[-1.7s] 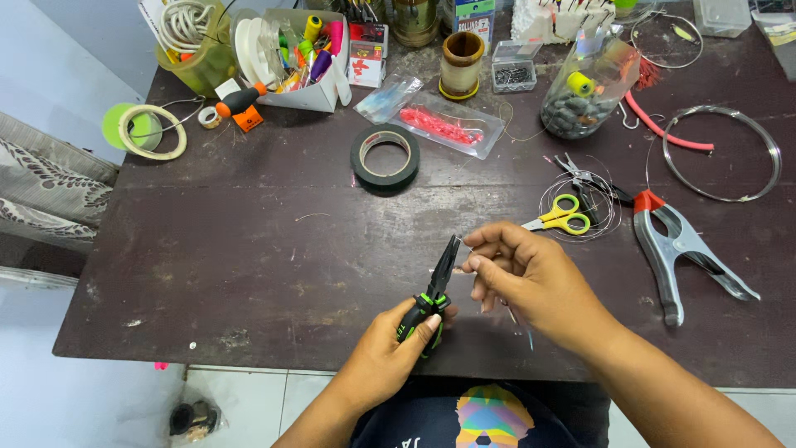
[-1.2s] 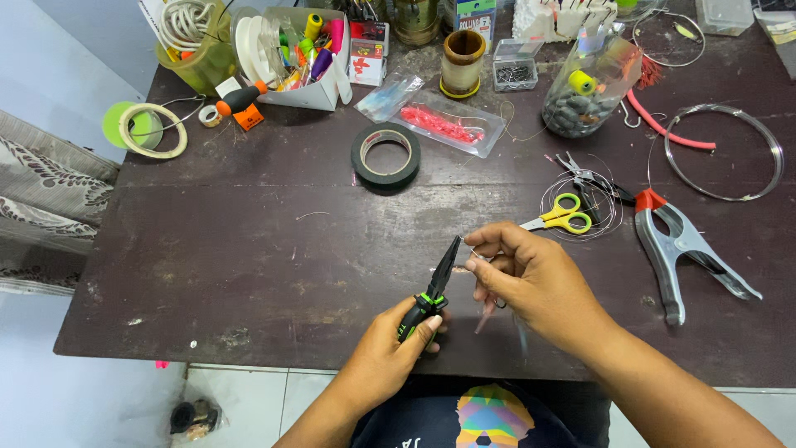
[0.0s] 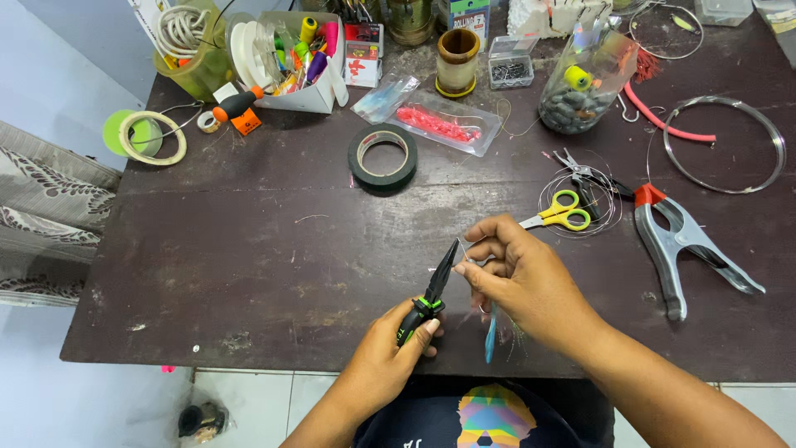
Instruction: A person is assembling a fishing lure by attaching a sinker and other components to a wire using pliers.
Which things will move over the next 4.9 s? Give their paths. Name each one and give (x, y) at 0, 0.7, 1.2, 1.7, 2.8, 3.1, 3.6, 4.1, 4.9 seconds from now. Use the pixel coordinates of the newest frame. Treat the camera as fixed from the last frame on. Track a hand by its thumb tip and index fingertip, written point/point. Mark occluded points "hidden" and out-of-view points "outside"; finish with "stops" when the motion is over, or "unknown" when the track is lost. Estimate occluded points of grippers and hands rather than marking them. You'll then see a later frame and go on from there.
green and black long-nose pliers: (428, 304) (420, 299) (420, 300) (419, 300) (418, 304) (414, 297) (420, 290) (422, 290) (431, 289)
wire fishing lure with sinker: (488, 299) (470, 262) (464, 256) hidden (458, 257) (462, 277) (470, 273) (473, 274) (479, 279)
small black and silver pliers: (587, 177) (587, 177) (587, 177) (587, 177) (587, 177) (587, 177) (577, 178) (634, 129) (621, 161)
yellow scissors: (558, 214) (558, 214) (558, 214) (558, 214) (558, 214) (558, 214) (558, 214) (579, 164) (603, 166)
thin loose wire coil: (581, 203) (581, 203) (581, 203) (581, 203) (581, 203) (581, 203) (581, 203) (599, 185) (633, 152)
left hand: (436, 322)/(442, 317) (422, 319)/(422, 284) (422, 318)/(423, 282) (419, 317)/(423, 285) (432, 322)/(428, 303) (405, 307)/(429, 302) (413, 298)/(437, 292) (413, 298)/(442, 292) (415, 293)/(451, 296)
right hand: (459, 269)/(465, 245) (469, 256)/(469, 257) (466, 262)/(467, 264) (467, 262)/(466, 265) (461, 259)/(460, 253) (484, 263)/(488, 233) (610, 188)/(614, 178) (680, 158)/(669, 130) (616, 185)/(627, 127)

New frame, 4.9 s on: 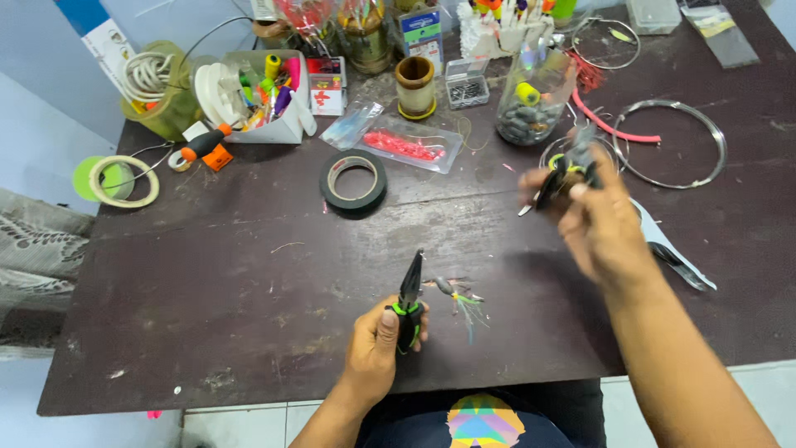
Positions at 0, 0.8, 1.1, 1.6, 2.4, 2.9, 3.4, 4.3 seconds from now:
green and black long-nose pliers: (408, 306) (410, 320) stops
wire fishing lure with sinker: (453, 291) (434, 294) (423, 295) (413, 297) stops
small black and silver pliers: (572, 168) (458, 260) (457, 262) (450, 264) (445, 269) stops
left hand: (391, 311)/(428, 311) (384, 314)/(438, 334) (380, 310)/(433, 341) stops
right hand: (569, 191)/(573, 137) (465, 259)/(457, 234) (460, 257)/(463, 242) (454, 262)/(460, 245) (435, 274)/(453, 250) (442, 270)/(460, 247) (434, 269)/(461, 247) (434, 273)/(458, 248)

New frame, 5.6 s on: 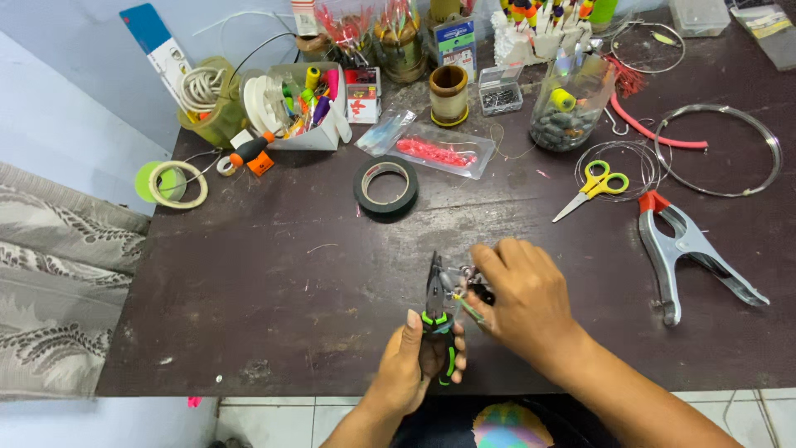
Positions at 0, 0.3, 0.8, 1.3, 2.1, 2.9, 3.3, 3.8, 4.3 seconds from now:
green and black long-nose pliers: (435, 319) (432, 316) (440, 305) (438, 315) (445, 322) (442, 331) (446, 328) (433, 334) (405, 333)
wire fishing lure with sinker: (455, 289) (463, 287) (484, 281) (484, 286) (473, 264) (494, 274) (503, 278) (503, 292) (497, 305)
small black and silver pliers: (476, 281) (500, 273) (544, 244) (536, 253) (494, 268) (462, 278) (540, 215) (526, 255) (494, 284)
left hand: (412, 313)/(461, 332) (409, 311)/(454, 327) (434, 316)/(457, 302) (438, 330)/(453, 301) (461, 332)/(461, 316) (454, 339)/(457, 351) (459, 336)/(466, 340) (443, 344)/(452, 357) (419, 343)/(417, 364)
right hand: (463, 288)/(478, 263) (491, 287)/(487, 242) (536, 261)/(524, 224) (501, 262)/(506, 265) (471, 275)/(473, 275) (466, 288)/(471, 269) (524, 226)/(515, 219) (516, 266)/(521, 250) (498, 271)/(510, 263)

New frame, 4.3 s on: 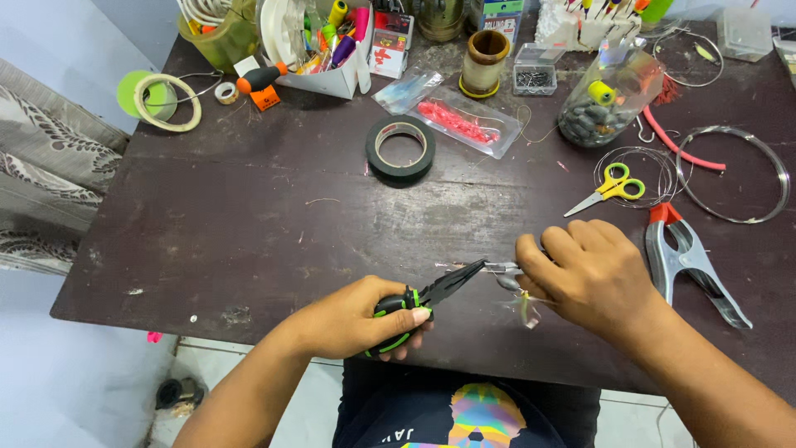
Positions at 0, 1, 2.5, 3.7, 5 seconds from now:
green and black long-nose pliers: (413, 302) (416, 307) (437, 309) (440, 313) (428, 287)
wire fishing lure with sinker: (515, 289) (511, 287) (500, 270) (502, 273) (495, 247)
small black and silver pliers: (512, 268) (523, 275) (543, 271) (516, 270) (538, 259)
left hand: (428, 315)/(420, 335) (431, 316)/(426, 336) (444, 316)/(446, 337) (451, 321)/(454, 338) (439, 294)/(434, 293)
right hand: (521, 255)/(534, 249) (512, 267)/(531, 253) (509, 277)/(526, 267) (489, 274)/(510, 281) (511, 265)/(529, 251)

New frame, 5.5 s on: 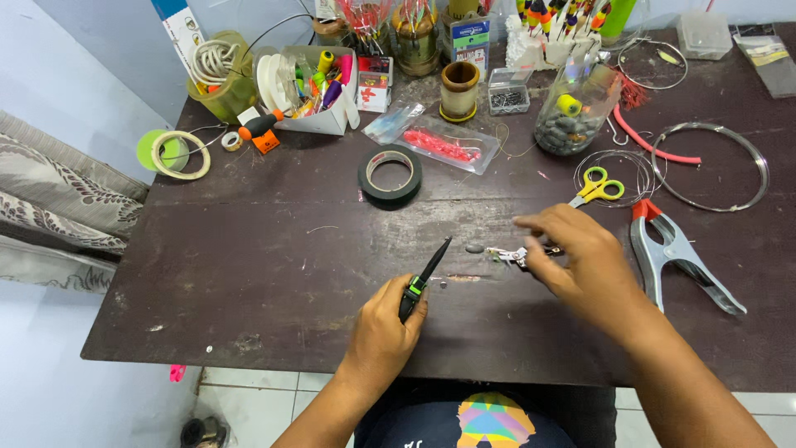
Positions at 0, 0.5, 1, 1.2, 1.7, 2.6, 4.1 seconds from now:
green and black long-nose pliers: (414, 289) (414, 290) (390, 267) (392, 270) (393, 272) stops
wire fishing lure with sinker: (483, 250) (481, 238) (498, 228) (503, 227) (515, 220) (477, 207) (475, 218)
left hand: (424, 297)/(417, 284) (413, 314)/(410, 269) (399, 283)/(375, 249) (405, 282)/(380, 251) (510, 236)/(523, 228) (492, 211)/(489, 204) (474, 228)/(479, 224)
right hand: (526, 242)/(514, 225) (461, 237)/(468, 242) (495, 200)/(492, 203) (502, 194)/(498, 189) (513, 190)/(506, 186) (485, 245)/(507, 223) (490, 211)/(477, 192)

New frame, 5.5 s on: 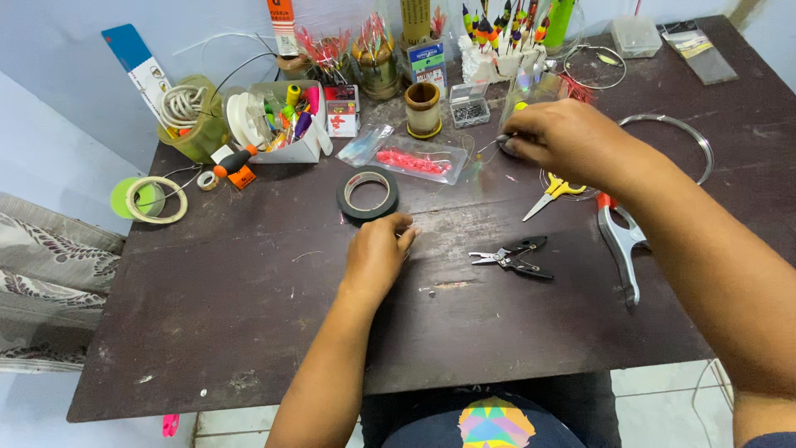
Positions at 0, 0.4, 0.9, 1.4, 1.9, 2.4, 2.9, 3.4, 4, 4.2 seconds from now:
wire fishing lure with sinker: (501, 141) (521, 133) (569, 131) (553, 152) (540, 172) (527, 190) (518, 198) (502, 198) (467, 200) (456, 193)
left hand: (411, 231)/(410, 224) (405, 215)/(400, 211) (431, 199)/(433, 196) (529, 172)/(529, 156) (530, 173)/(534, 164) (519, 149)/(518, 140) (506, 169)/(507, 158) (474, 186)/(472, 179) (433, 182)/(443, 187) (425, 186)/(432, 189)
right hand: (516, 143)/(510, 138) (545, 133)/(534, 121) (587, 118)/(565, 120) (531, 170)/(514, 151) (539, 143)/(523, 141) (530, 186)/(521, 180) (522, 212)/(521, 202) (523, 206)/(525, 196) (493, 207)/(487, 208) (491, 193)/(486, 193)

